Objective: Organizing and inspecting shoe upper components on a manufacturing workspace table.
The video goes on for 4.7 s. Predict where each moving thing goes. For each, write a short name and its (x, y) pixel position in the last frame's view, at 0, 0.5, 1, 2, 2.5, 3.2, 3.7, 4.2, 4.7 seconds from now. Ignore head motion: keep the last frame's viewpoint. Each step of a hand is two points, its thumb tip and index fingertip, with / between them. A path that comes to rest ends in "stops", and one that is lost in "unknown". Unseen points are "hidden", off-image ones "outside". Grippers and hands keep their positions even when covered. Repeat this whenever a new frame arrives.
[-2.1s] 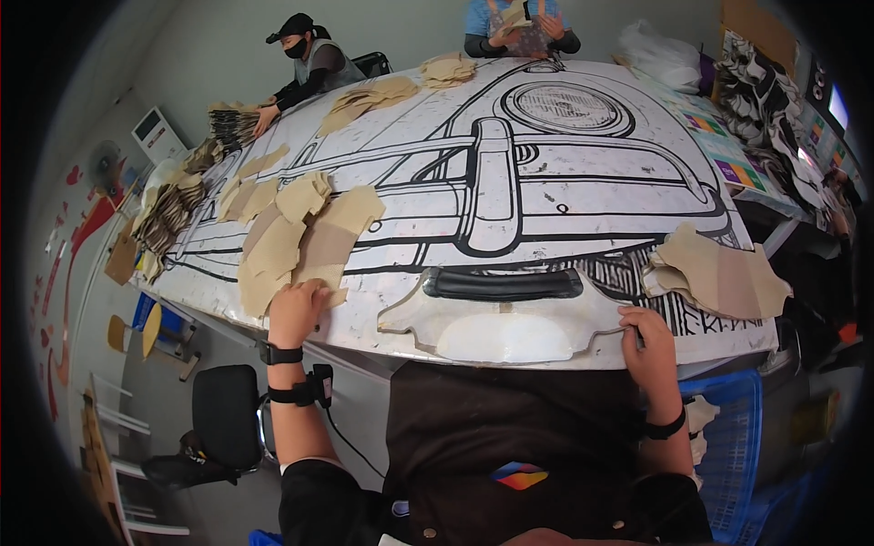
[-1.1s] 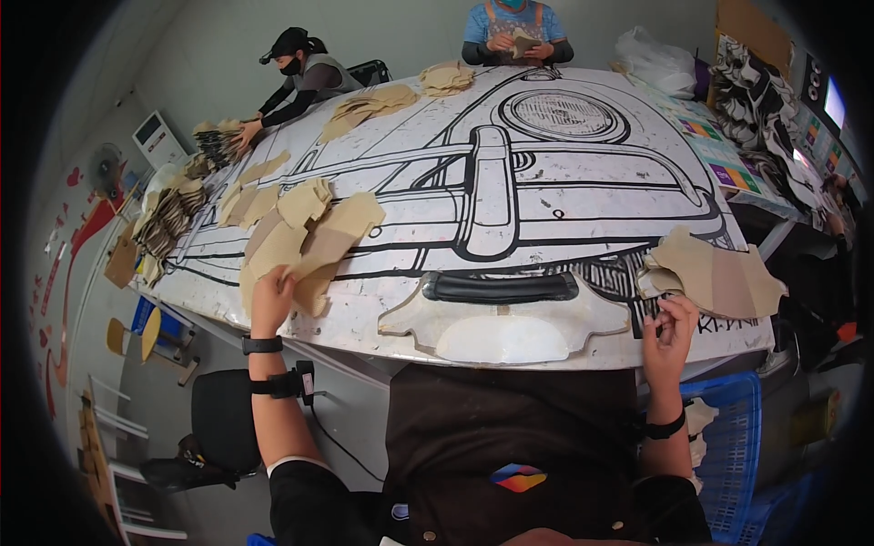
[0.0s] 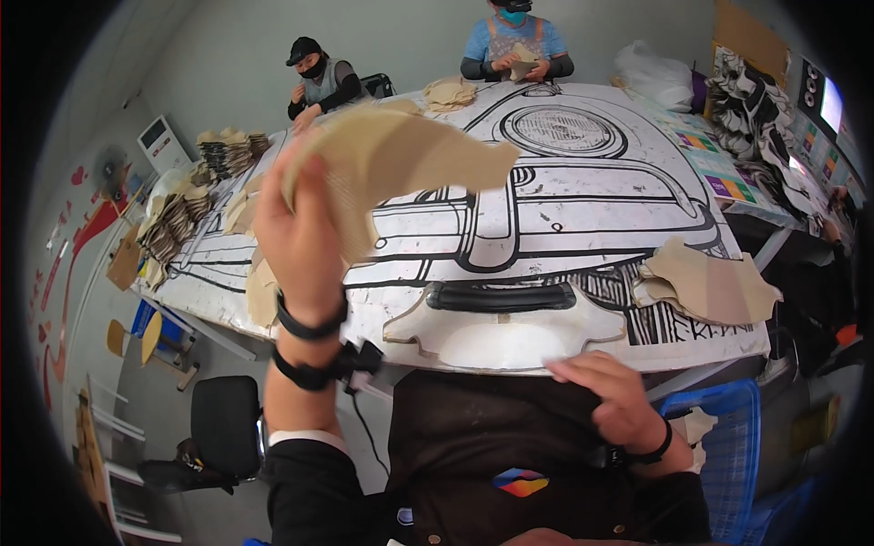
beige mesh shoe panel with taupe center: (389, 157) (571, 364) (523, 356) (510, 312) (524, 313) (514, 318) stops
left hand: (313, 159)/(314, 135) (489, 456)/(539, 404) (447, 401)/(447, 325) (458, 346)/(453, 324) (485, 342)/(481, 329) (480, 336)/(473, 319) (482, 341)/(475, 325) stops
right hand: (592, 414)/(556, 364) (598, 342)/(600, 311) (580, 345)/(577, 322) (537, 349)/(552, 318) (548, 340)/(560, 318) (544, 347)/(556, 323) stops

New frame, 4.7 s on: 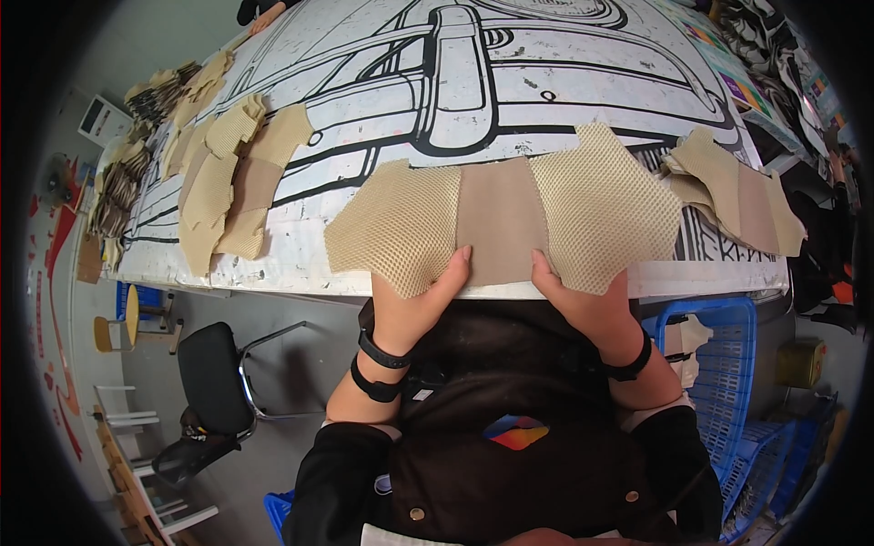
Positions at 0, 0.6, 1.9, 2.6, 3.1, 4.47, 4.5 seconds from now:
left hand: (463, 254)/(451, 234) (463, 260)/(453, 238) (469, 257)/(458, 240) (441, 248)/(438, 235) (432, 257)/(432, 243) (399, 253)/(386, 240) (399, 253)/(386, 240)
right hand: (536, 262)/(553, 231) (538, 260)/(555, 229) (519, 302)/(529, 289) (507, 298)/(487, 266) (508, 305)/(474, 278) (479, 314)/(440, 287) (479, 313)/(440, 288)

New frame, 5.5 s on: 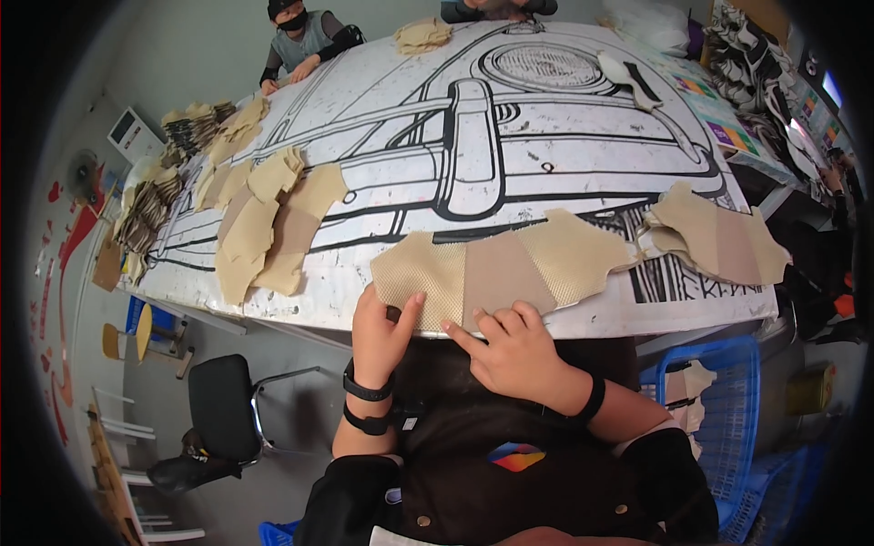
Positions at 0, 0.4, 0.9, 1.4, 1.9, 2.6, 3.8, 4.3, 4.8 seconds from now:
white shoe upper with black trim: (628, 81) (628, 81) (628, 81) (628, 81) (628, 81) (628, 81) (628, 81) (634, 83) (605, 58)
left hand: (418, 297)/(410, 284) (381, 237)/(389, 236) (406, 258)/(410, 232) (422, 254)/(409, 212) (414, 247)/(411, 236) (411, 239)/(405, 222) (423, 293)/(428, 259) (407, 281)/(410, 259) (404, 285)/(407, 264)
right hand: (477, 353)/(451, 324) (471, 356)/(455, 322) (473, 352)/(455, 322) (476, 352)/(456, 321) (471, 354)/(449, 321) (471, 351)/(449, 320) (661, 95)/(661, 98) (665, 109)/(662, 109) (613, 28)/(609, 31)

